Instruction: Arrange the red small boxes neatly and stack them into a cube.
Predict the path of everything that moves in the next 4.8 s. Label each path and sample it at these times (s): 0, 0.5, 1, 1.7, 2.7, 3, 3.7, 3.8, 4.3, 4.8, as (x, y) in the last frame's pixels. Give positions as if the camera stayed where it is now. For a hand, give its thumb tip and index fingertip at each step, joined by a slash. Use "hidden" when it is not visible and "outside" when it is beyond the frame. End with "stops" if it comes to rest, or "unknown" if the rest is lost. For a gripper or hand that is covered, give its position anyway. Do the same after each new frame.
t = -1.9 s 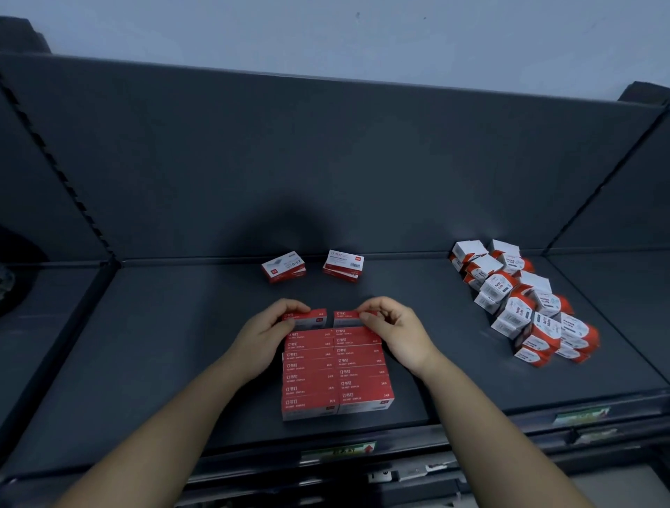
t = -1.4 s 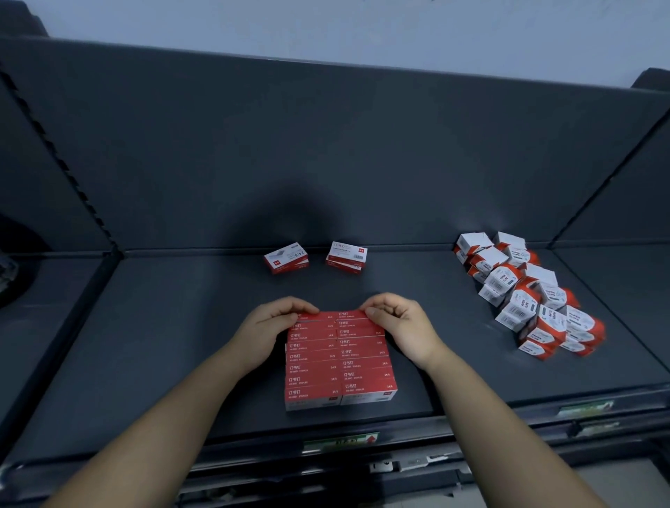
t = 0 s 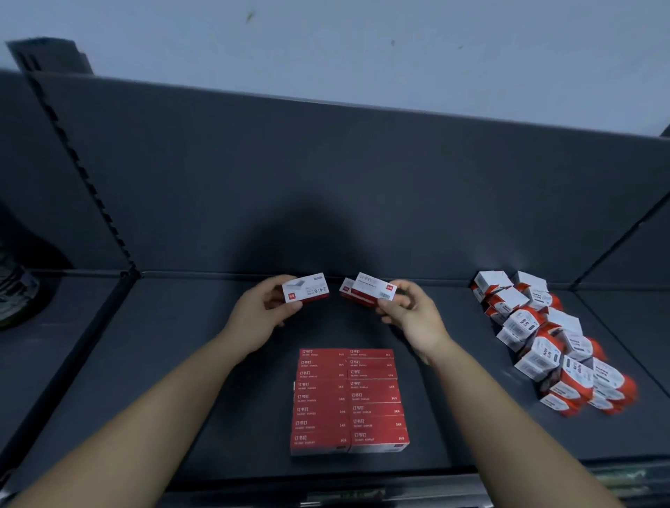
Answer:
small red and white staple box: (306, 288) (313, 288) (325, 298) (327, 308) (310, 303) (309, 301) (318, 316) (316, 322) (328, 336) (328, 343)
small red and white staple box: (374, 288) (374, 296) (378, 313) (376, 319) (364, 315) (362, 310) (367, 320) (368, 327) (366, 339) (368, 344)
left hand: (297, 306)/(299, 282) (315, 289)/(316, 275) (327, 303)/(326, 286) (319, 325)/(327, 290) (314, 303)/(318, 281) (316, 302)/(313, 286) (328, 320)/(318, 309) (321, 321)/(317, 313) (321, 331)/(334, 332) (322, 340)/(334, 342)
right hand: (379, 302)/(383, 289) (381, 318)/(385, 293) (384, 335)/(390, 305) (384, 340)/(387, 310) (371, 329)/(377, 307) (369, 319)/(369, 299) (365, 325)/(369, 316) (369, 330)/(373, 324) (376, 336)/(367, 337) (374, 343)/(366, 346)

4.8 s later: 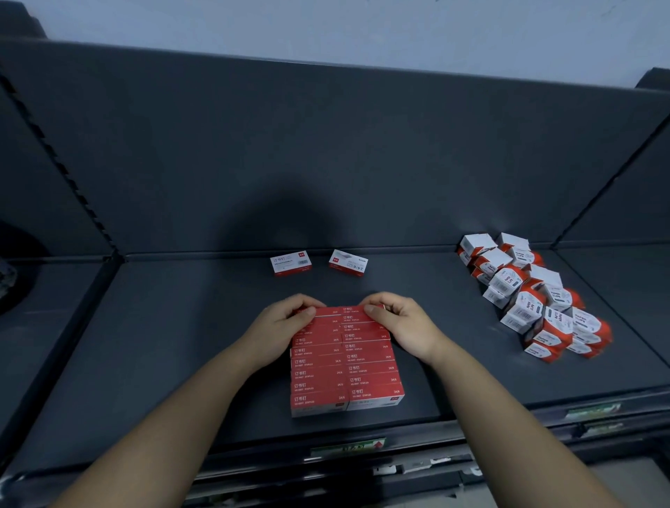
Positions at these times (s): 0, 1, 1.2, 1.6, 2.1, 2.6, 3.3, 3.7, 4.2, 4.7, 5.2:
small red and white staple box: (291, 263) (305, 278) (305, 279) (307, 281) (307, 281) (304, 279) (320, 258) (319, 266) (325, 271) (325, 267) (317, 296)
small red and white staple box: (349, 263) (355, 271) (356, 273) (360, 280) (366, 274) (363, 280) (371, 263) (374, 268) (380, 273) (376, 270) (361, 297)
left hand: (315, 308)/(327, 309) (296, 290)/(292, 267) (298, 290)/(292, 266) (299, 290)/(296, 268) (298, 292)/(296, 269) (294, 295)/(296, 272) (309, 280)/(309, 247) (308, 287)/(308, 252) (314, 288)/(316, 253) (318, 269)/(318, 251) (310, 297)/(310, 292)
right hand: (366, 308)/(358, 312) (358, 286)/(378, 293) (382, 276)/(356, 258) (362, 288)/(364, 271) (371, 289)/(372, 274) (369, 286)/(374, 266) (378, 263)/(380, 245) (383, 266)/(382, 249) (387, 268)/(385, 253) (378, 267)/(371, 256) (369, 293)/(357, 287)

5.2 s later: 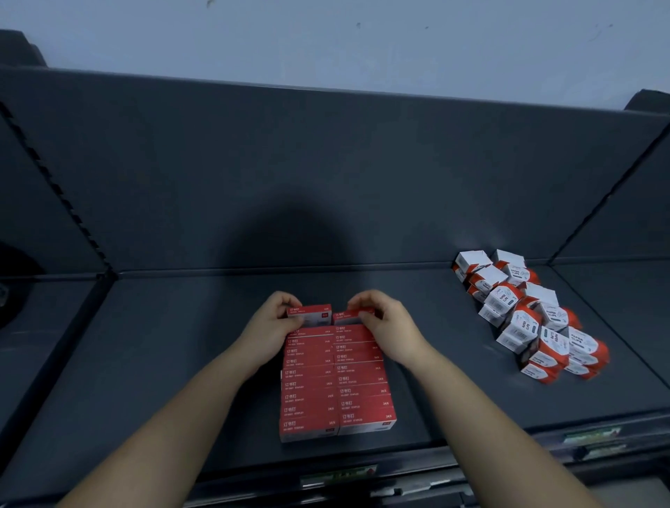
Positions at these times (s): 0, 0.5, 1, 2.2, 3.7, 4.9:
left hand: (302, 316)/(303, 311) (299, 319)/(311, 324) (268, 301)/(279, 292) (268, 336)/(289, 320) (329, 443)/(315, 345) (335, 436)/(322, 329)
right hand: (362, 312)/(350, 306) (371, 316)/(354, 308) (391, 324)/(383, 305) (375, 342)/(378, 317) (359, 441)/(350, 352) (347, 435)/(345, 333)

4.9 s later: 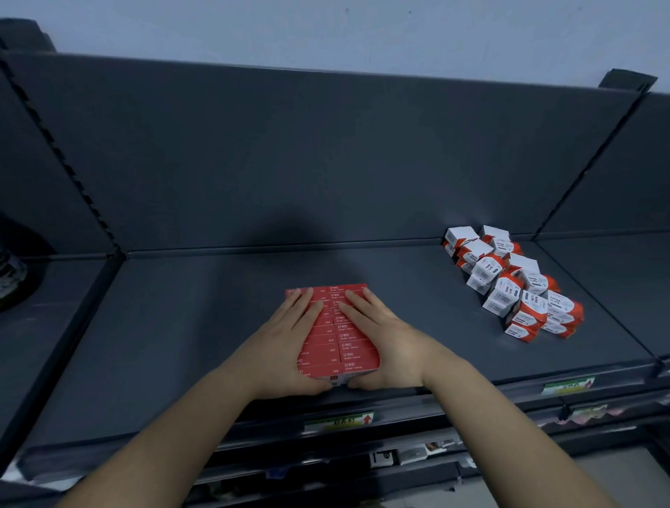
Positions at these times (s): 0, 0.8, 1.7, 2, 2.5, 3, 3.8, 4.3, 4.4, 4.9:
left hand: (335, 386)/(321, 294) (281, 290)/(315, 287) (292, 294)/(331, 306) (293, 295)/(331, 305) (276, 296)/(309, 294) (287, 306)/(320, 300) (273, 311)/(289, 304) (279, 316)/(309, 306) (281, 316)/(312, 305) (301, 321)/(283, 287)
right hand: (346, 386)/(342, 298) (369, 287)/(359, 289) (374, 290)/(362, 293) (371, 293)/(366, 286) (384, 298)/(362, 308) (384, 296)/(365, 307) (396, 309)/(373, 315) (381, 307)/(360, 315) (380, 311)/(360, 320) (378, 326)/(389, 288)

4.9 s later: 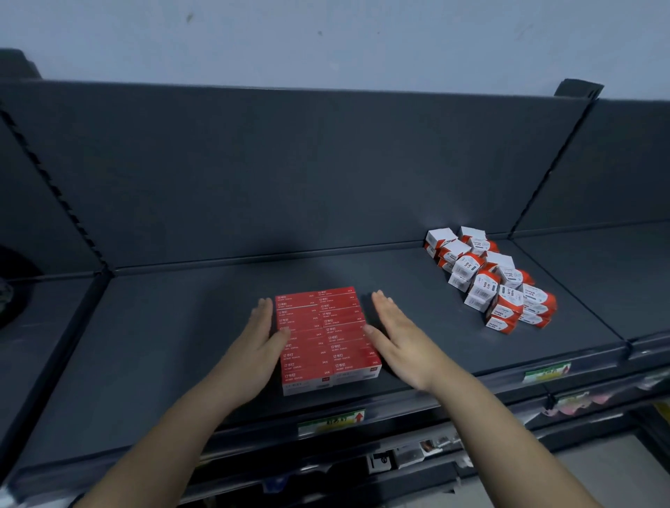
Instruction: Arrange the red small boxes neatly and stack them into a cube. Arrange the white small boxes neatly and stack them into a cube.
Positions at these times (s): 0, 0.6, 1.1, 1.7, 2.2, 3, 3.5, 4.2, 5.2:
white and orange paper clip box: (507, 304) (507, 304) (507, 304) (507, 304) (507, 304) (495, 289) (501, 297) (526, 333) (528, 327)
white and orange paper clip box: (539, 300) (539, 300) (539, 300) (539, 300) (539, 300) (518, 284) (542, 290) (555, 325) (561, 323)
left hand: (289, 325)/(271, 294) (322, 325)/(309, 280) (430, 326)/(414, 281) (527, 345)/(506, 298) (547, 324)/(517, 277) (485, 306)/(494, 279) (500, 313)/(493, 289) (525, 346)/(524, 319) (526, 341)/(519, 318)
right hand: (364, 326)/(374, 290) (393, 319)/(396, 280) (479, 320)/(472, 279) (558, 329)/(543, 288) (543, 328)/(543, 283) (521, 302)/(517, 283) (546, 303)/(545, 282) (554, 338)/(549, 311) (561, 337)/(555, 315)

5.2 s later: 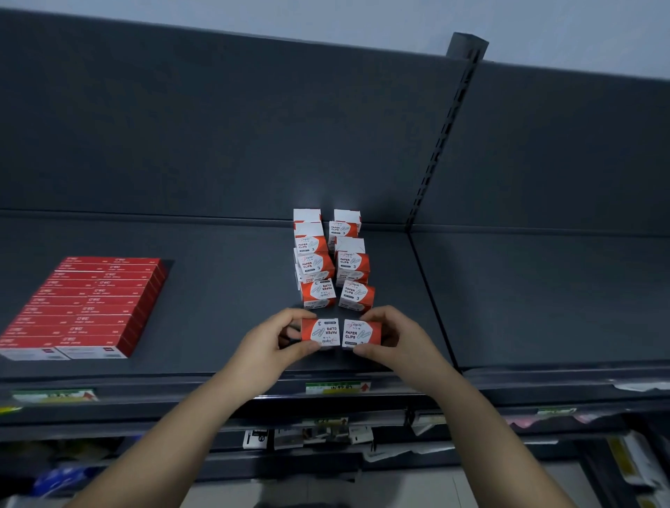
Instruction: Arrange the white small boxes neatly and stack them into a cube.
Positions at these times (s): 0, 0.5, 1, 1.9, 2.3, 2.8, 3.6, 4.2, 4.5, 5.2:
white and orange paper clip box: (320, 332) (327, 275) (312, 264) (320, 257) (305, 298) (295, 343) (289, 340) stops
white and orange paper clip box: (362, 334) (386, 277) (391, 264) (382, 260) (354, 300) (335, 344) (329, 341) stops
white and orange paper clip box: (318, 293) (318, 293) (318, 293) (318, 293) (318, 293) (318, 293) (318, 293) (316, 295) (295, 289) (303, 263)
white and orange paper clip box: (357, 295) (357, 295) (357, 295) (357, 295) (357, 295) (357, 295) (357, 295) (353, 301) (361, 294) (353, 267)
left hand: (315, 348)/(317, 320) (324, 299)/(325, 249) (304, 253)/(324, 228) (317, 282)/(318, 225) (310, 313)/(308, 284) (300, 356)/(304, 333) (302, 352)/(298, 315) (307, 311)/(314, 288) (290, 301)/(287, 281) (313, 282)/(313, 238)
right hand: (355, 350)/(361, 324) (376, 302)/(379, 261) (389, 290)/(396, 243) (376, 283)/(384, 239) (339, 314)/(337, 275) (321, 358)/(319, 329) (313, 351)/(316, 320) (355, 315)/(366, 294) (364, 307)/(371, 282) (361, 288)/(360, 251)

